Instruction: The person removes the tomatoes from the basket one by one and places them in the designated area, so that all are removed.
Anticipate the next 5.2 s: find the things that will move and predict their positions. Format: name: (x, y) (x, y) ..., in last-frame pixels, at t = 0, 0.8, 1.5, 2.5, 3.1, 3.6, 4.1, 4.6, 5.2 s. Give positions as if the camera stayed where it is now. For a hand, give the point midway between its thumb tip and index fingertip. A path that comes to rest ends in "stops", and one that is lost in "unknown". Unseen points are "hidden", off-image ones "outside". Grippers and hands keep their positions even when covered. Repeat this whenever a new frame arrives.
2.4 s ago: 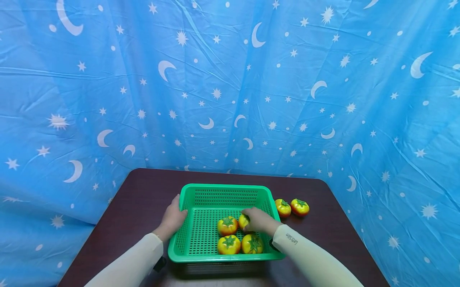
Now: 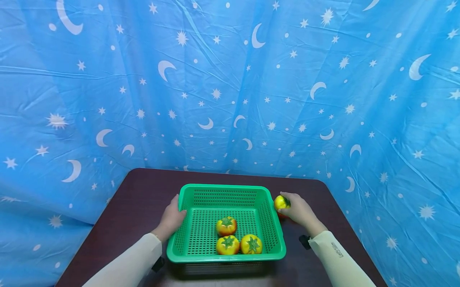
yellow-red tomato: (282, 204) (287, 210) (285, 216) (284, 221) stops
right hand: (275, 202) (279, 209) (277, 215) (275, 222) stops

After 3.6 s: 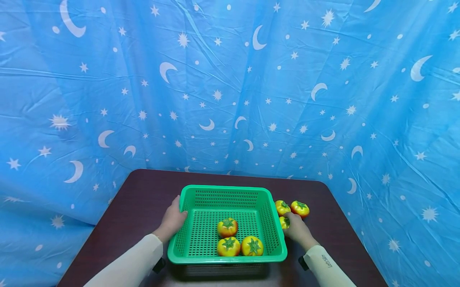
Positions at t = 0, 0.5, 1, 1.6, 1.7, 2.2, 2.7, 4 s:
right hand: (277, 224) (277, 223) (277, 223) (276, 223) (276, 223) (277, 220) (281, 216) (267, 190)

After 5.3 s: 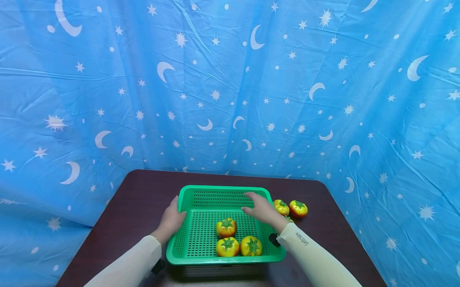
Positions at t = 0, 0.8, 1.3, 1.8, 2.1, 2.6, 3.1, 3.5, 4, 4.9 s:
right hand: (237, 202) (235, 218) (232, 230) (228, 230) (222, 225) (215, 231) (215, 230) (216, 229) (215, 229) (217, 225)

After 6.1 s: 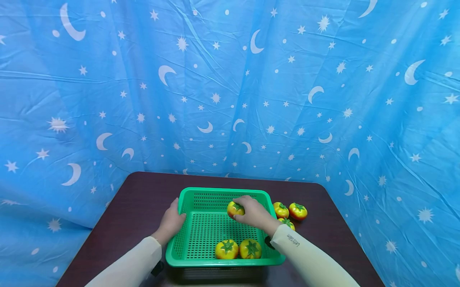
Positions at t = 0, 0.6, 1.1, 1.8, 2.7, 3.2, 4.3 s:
yellow-red tomato: (236, 210) (253, 201) (262, 199) (274, 200) (294, 209) (299, 215) (300, 222)
right hand: (228, 209) (245, 200) (254, 197) (266, 198) (288, 206) (293, 212) (295, 220)

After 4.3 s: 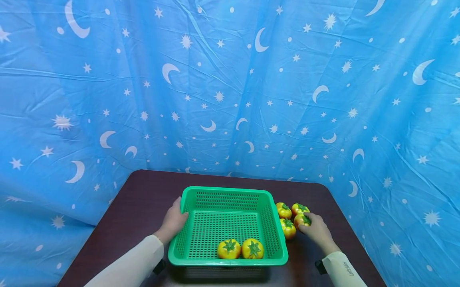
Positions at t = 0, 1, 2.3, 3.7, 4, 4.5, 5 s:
right hand: (298, 221) (297, 224) (296, 225) (297, 222) (299, 217) (290, 201) (277, 196)

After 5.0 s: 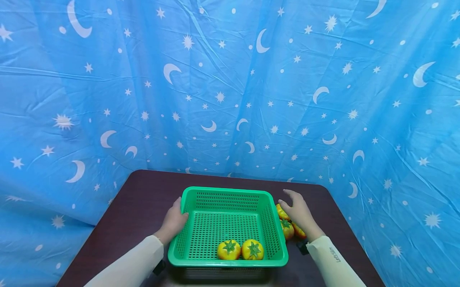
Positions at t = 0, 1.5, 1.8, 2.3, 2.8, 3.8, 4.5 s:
right hand: (277, 196) (237, 208) (233, 215) (228, 226) (225, 235) (225, 248) (222, 249)

